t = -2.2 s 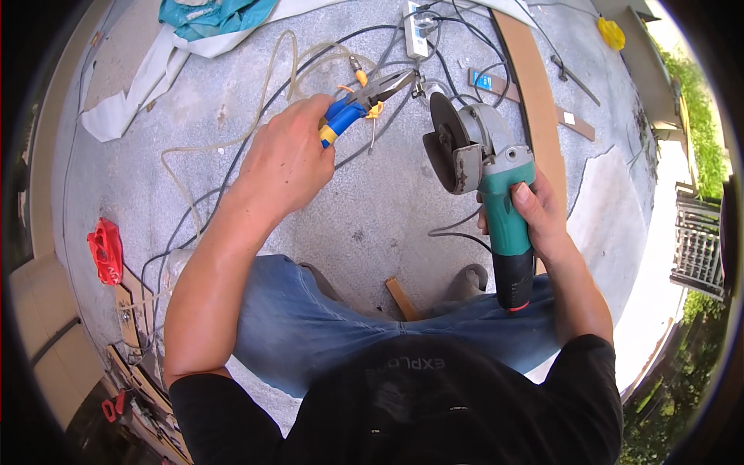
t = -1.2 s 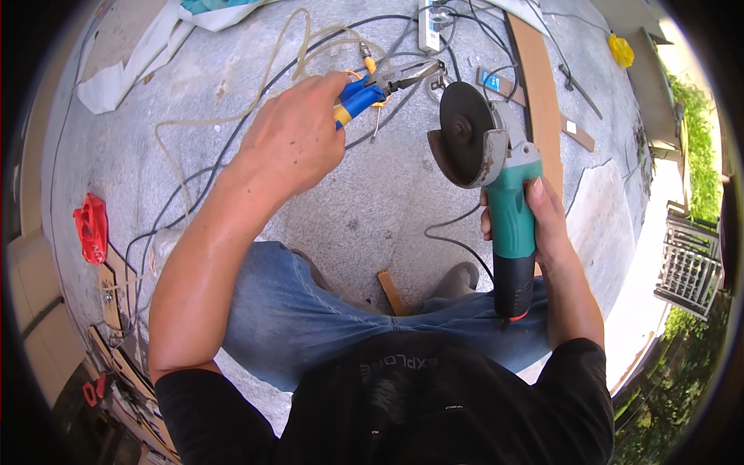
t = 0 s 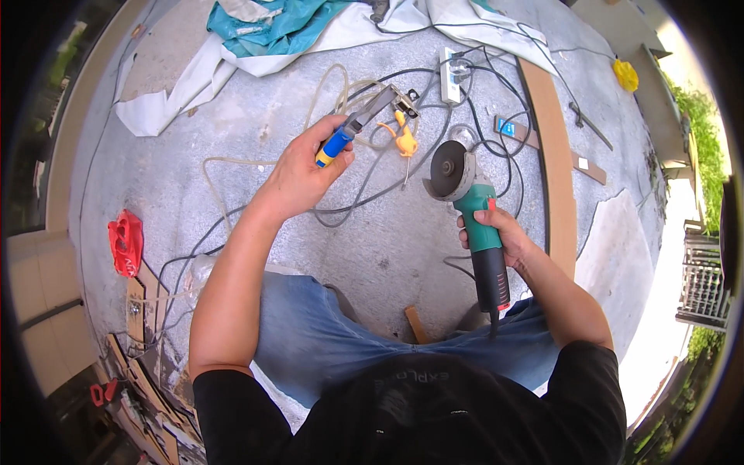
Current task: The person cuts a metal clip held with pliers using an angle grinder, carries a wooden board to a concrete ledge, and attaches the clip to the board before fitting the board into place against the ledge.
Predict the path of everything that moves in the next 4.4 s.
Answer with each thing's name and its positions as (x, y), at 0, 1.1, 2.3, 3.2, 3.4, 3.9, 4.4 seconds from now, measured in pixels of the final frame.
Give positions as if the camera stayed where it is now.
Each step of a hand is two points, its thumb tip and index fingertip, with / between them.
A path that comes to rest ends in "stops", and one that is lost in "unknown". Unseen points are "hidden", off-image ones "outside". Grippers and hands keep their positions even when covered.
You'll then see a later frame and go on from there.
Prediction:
green angle grinder: (477, 215) (401, 241) (416, 248) stops
blue and yellow pliers: (350, 128) (292, 133) (395, 168) (399, 170) (394, 175) (390, 189) (422, 205)
small metal clip: (407, 102) (353, 96) (457, 171) (479, 169) (479, 164) (487, 163) (496, 157)
left hand: (352, 159)/(353, 135) (292, 159)/(288, 130) (383, 191)/(393, 167) (383, 190)/(396, 161) (377, 192)/(388, 166) (368, 201)/(377, 182) (406, 194)/(406, 171)
right hand: (477, 211)/(464, 210) (412, 258)/(411, 240) (474, 169)/(467, 166) (488, 168)/(480, 161) (490, 164)/(484, 154) (500, 165)/(490, 155) (509, 160)/(498, 152)

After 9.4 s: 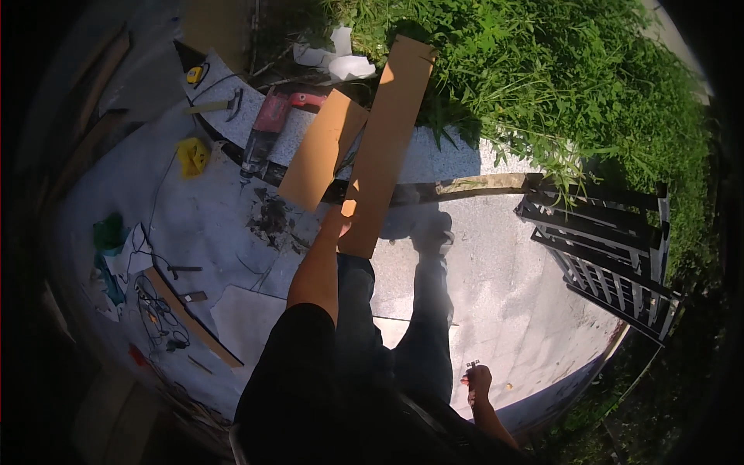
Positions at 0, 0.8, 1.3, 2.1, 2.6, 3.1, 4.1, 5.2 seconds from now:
small metal clip: (472, 367) hidden hidden hidden hidden hidden hidden (159, 6)
long wooden board: (388, 142) (376, 169) (396, 198) (376, 287) (271, 295) (259, 222) outside outside
left hand: (359, 216)/(343, 210) (374, 206)/(367, 207) (389, 251)/(384, 244) (391, 403)/(381, 388) (346, 389)/(338, 378) (370, 301)/(359, 295) outside/(284, 10) outside
right hand: (472, 367)/(470, 368) (495, 320)/(499, 317) (508, 310)/(510, 309) (508, 269)/(508, 270) (484, 232)/(486, 229) (387, 72)/(399, 74) outside outside

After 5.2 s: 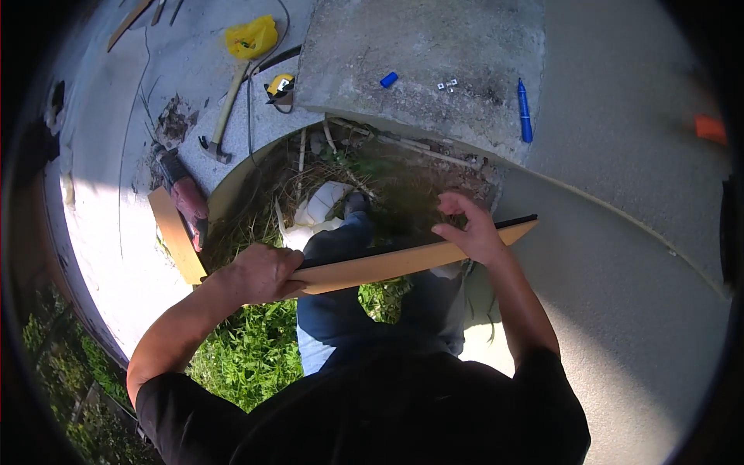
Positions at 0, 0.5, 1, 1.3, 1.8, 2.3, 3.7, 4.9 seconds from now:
long wooden board: (378, 265) (375, 195) (419, 142) (424, 144) (434, 148) (441, 148) (450, 150) (406, 140)
left hand: (303, 286)/(287, 266) (340, 196)/(339, 187) (360, 143)/(360, 124) (359, 126)/(364, 108) (362, 126)/(367, 108) (358, 122)/(364, 105) (356, 126)/(348, 102) (371, 127)/(363, 98)
right hand: (435, 230)/(442, 196) (465, 221)/(473, 209) (508, 183)/(518, 167) (499, 169)/(511, 155) (499, 169)/(508, 157) (497, 166)/(510, 157) (458, 154)/(487, 139) (477, 127)/(500, 102)

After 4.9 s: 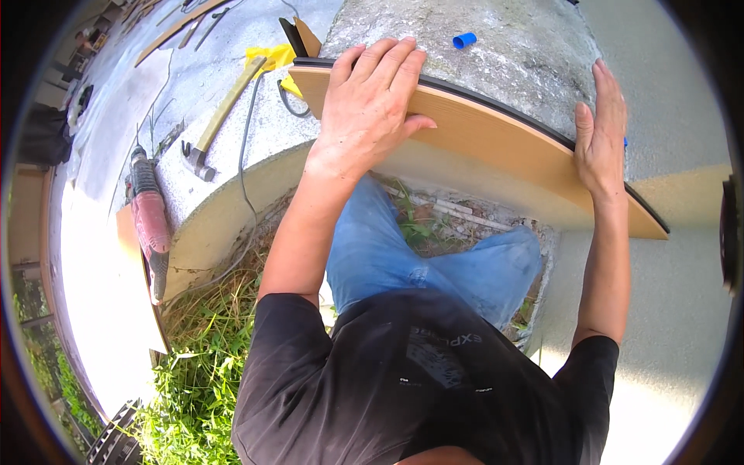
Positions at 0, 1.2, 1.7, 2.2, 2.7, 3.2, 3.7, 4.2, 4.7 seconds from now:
long wooden board: (482, 130) (592, 192) (591, 186) (529, 148) (448, 118) (452, 105) (460, 108) (514, 147) (458, 118)
left hand: (423, 119)/(420, 53) (485, 100)/(471, 46) (474, 97)/(456, 53) (424, 34)/(432, 17) (451, 164)/(467, 153) (415, 191)/(417, 176) (417, 166)/(426, 155) (461, 125)/(440, 70) (318, 102)/(293, 86)
right hand: (577, 101)/(594, 63) (648, 203)/(667, 208) (654, 201)/(670, 205) (661, 210)/(674, 215) (607, 157)/(653, 129) (603, 116)/(635, 63) (582, 102)/(610, 73) (616, 205)/(646, 199) (597, 158)/(615, 133)

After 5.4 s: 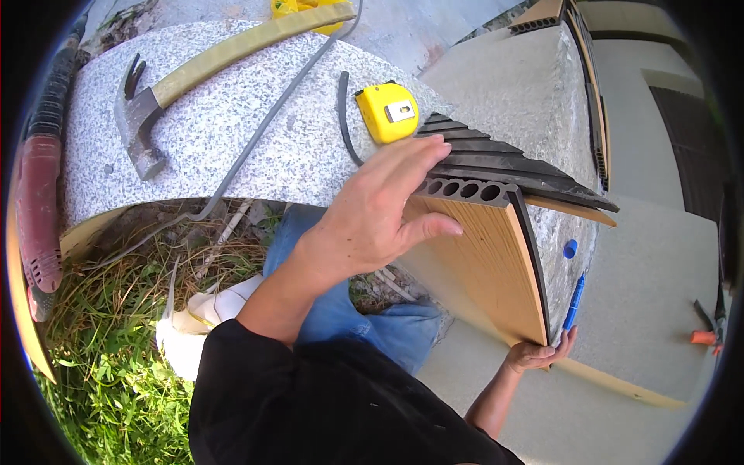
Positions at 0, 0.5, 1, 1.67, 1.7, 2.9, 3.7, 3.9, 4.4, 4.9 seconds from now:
long wooden board: (494, 262) (486, 259) (484, 266) (514, 306) (517, 308) (520, 331) (533, 353) (532, 347) (531, 340) (525, 328)
left hand: (455, 235)/(442, 144) (456, 233)/(439, 145) (446, 221)/(428, 138) (514, 163)/(501, 93) (516, 153)/(507, 91) (475, 113)/(450, 31) (574, 243)/(613, 204) (578, 246)/(598, 205) (546, 225)/(560, 199) (557, 244)/(575, 230)
right hand: (554, 350)/(566, 330) (553, 348)/(564, 330) (551, 343)/(562, 328) (547, 340)/(557, 331) (547, 339)/(556, 329) (548, 355)/(558, 360) (559, 357)/(565, 367) (560, 356)/(568, 362) stops

